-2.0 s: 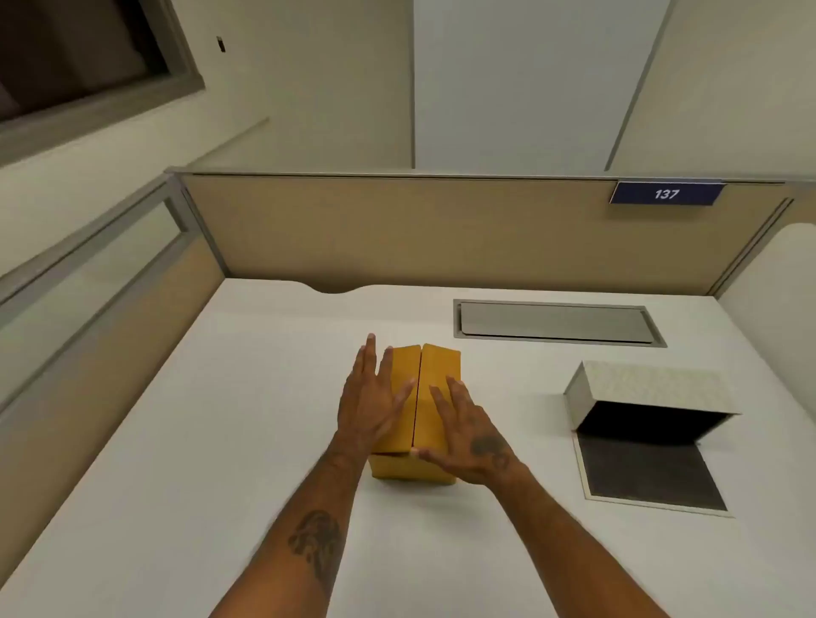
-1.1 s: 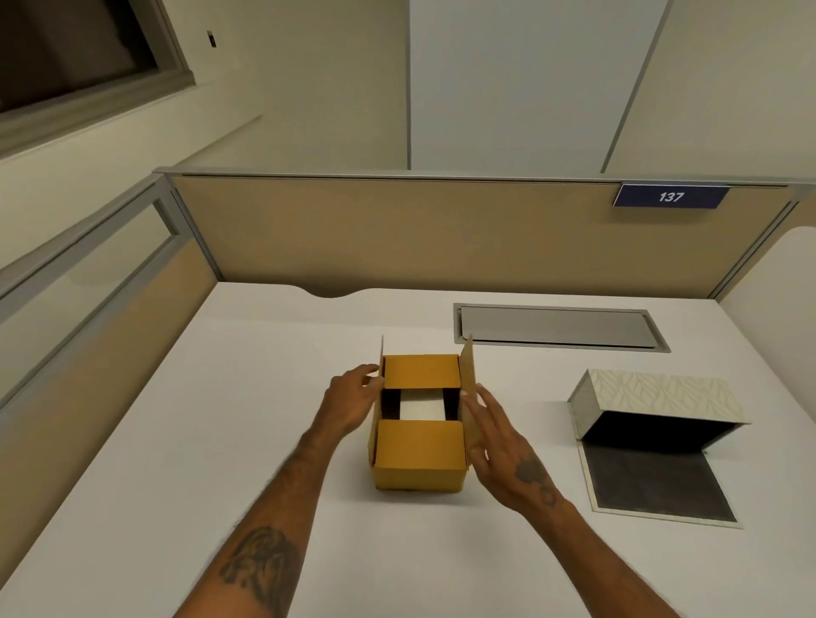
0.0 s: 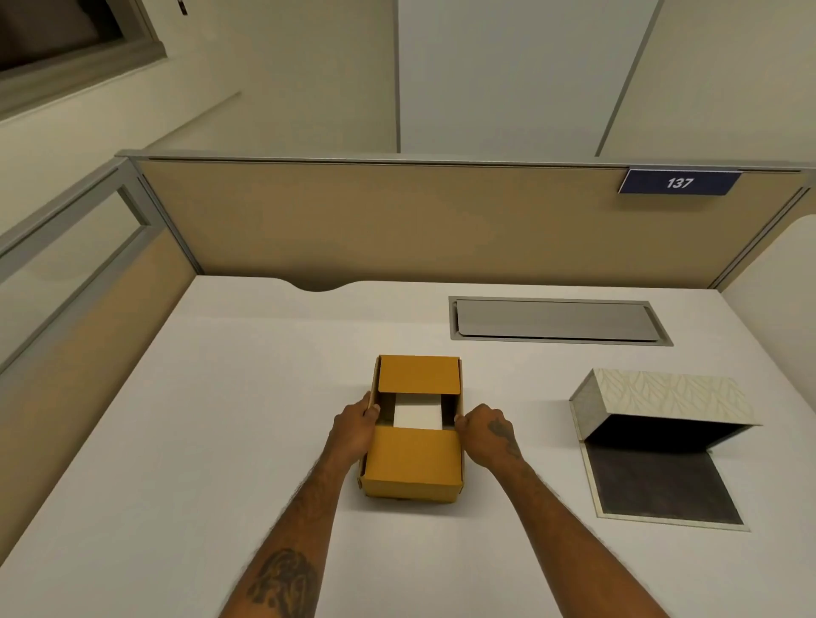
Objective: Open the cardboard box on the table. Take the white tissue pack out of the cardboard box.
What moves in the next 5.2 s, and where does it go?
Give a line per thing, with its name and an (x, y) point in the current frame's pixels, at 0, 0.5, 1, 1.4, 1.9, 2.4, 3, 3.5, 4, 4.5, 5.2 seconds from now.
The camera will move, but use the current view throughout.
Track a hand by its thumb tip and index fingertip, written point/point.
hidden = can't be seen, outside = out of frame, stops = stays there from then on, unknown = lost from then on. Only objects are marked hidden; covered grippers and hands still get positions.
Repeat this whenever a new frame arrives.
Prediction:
left hand: (375, 401)/(382, 392) (399, 445)/(377, 389) (391, 481)/(390, 427) (388, 476)/(394, 474) (380, 503)/(383, 493) (396, 457)/(382, 428) (380, 412)/(366, 376) (379, 416)/(368, 379) (379, 414)/(367, 378) (377, 415)/(368, 379) (371, 404)/(366, 379)
right hand: (460, 414)/(467, 438) (447, 401)/(458, 368) (447, 365)/(447, 359) (446, 336)/(446, 331) (445, 372)/(440, 361) (447, 365)/(438, 343) (406, 408)/(449, 406) (409, 417)/(425, 423) (405, 416)/(418, 420) (401, 418)/(415, 422) (404, 407)/(411, 409)

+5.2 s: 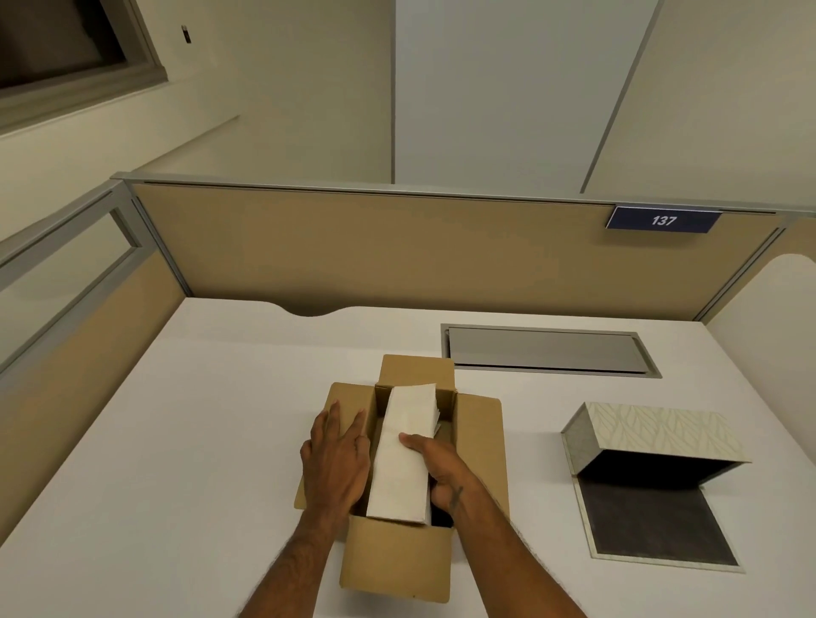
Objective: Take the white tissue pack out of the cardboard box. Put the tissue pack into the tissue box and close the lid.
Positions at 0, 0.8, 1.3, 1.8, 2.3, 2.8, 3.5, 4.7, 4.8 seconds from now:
white tissue pack: (404, 454) (460, 376) (599, 401) (739, 457) (751, 485) (735, 489) (710, 516) (684, 497) (684, 496)
left hand: (361, 436)/(357, 410) (349, 384)/(365, 382) (554, 436)/(519, 422) (636, 438)/(599, 440) (626, 433)/(604, 448) (621, 443)/(597, 456) (622, 484)/(602, 492) (599, 474)/(598, 493) (600, 476)/(601, 497)
right hand: (396, 440)/(402, 442) (459, 354)/(457, 355) (575, 375)/(567, 376) (788, 408)/(757, 406) (811, 457)/(785, 463) (800, 484)/(778, 478) (760, 515)/(732, 506) (737, 499)/(718, 493) (736, 500)/(718, 495)

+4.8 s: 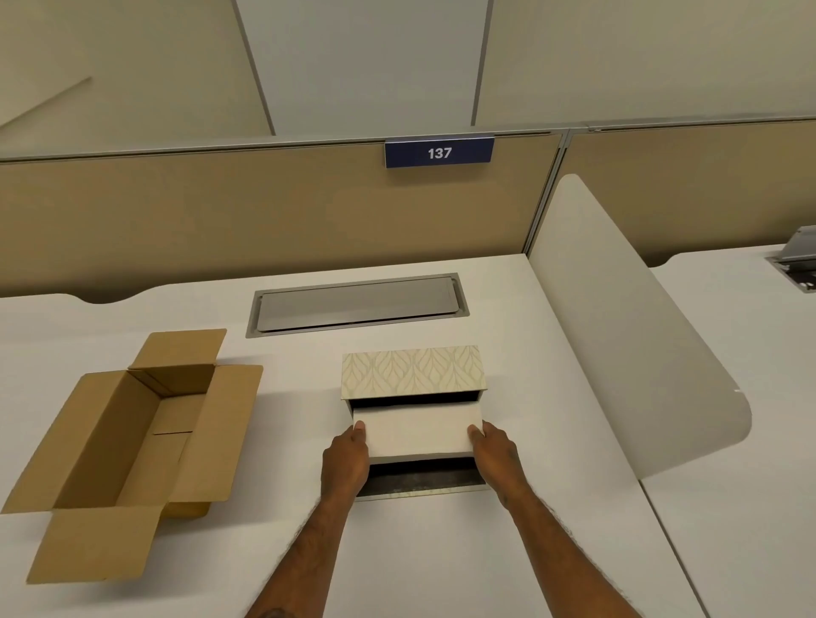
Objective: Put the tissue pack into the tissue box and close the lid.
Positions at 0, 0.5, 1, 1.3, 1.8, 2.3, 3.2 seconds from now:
cream patterned tissue box: (414, 387) (414, 387) (415, 384) (415, 384) (415, 407) (418, 433) (419, 446)
left hand: (356, 424)/(365, 443) (356, 421)/(354, 432) (344, 363)/(342, 374) (347, 378)/(338, 364) (349, 406)/(349, 372) (344, 463)/(351, 414) (348, 520)/(356, 465)
right hand: (475, 426)/(476, 422) (470, 422)/(470, 423) (482, 363)/(487, 356) (481, 376)/(487, 350) (486, 403)/(481, 363) (494, 459)/(477, 413) (497, 508)/(481, 450)

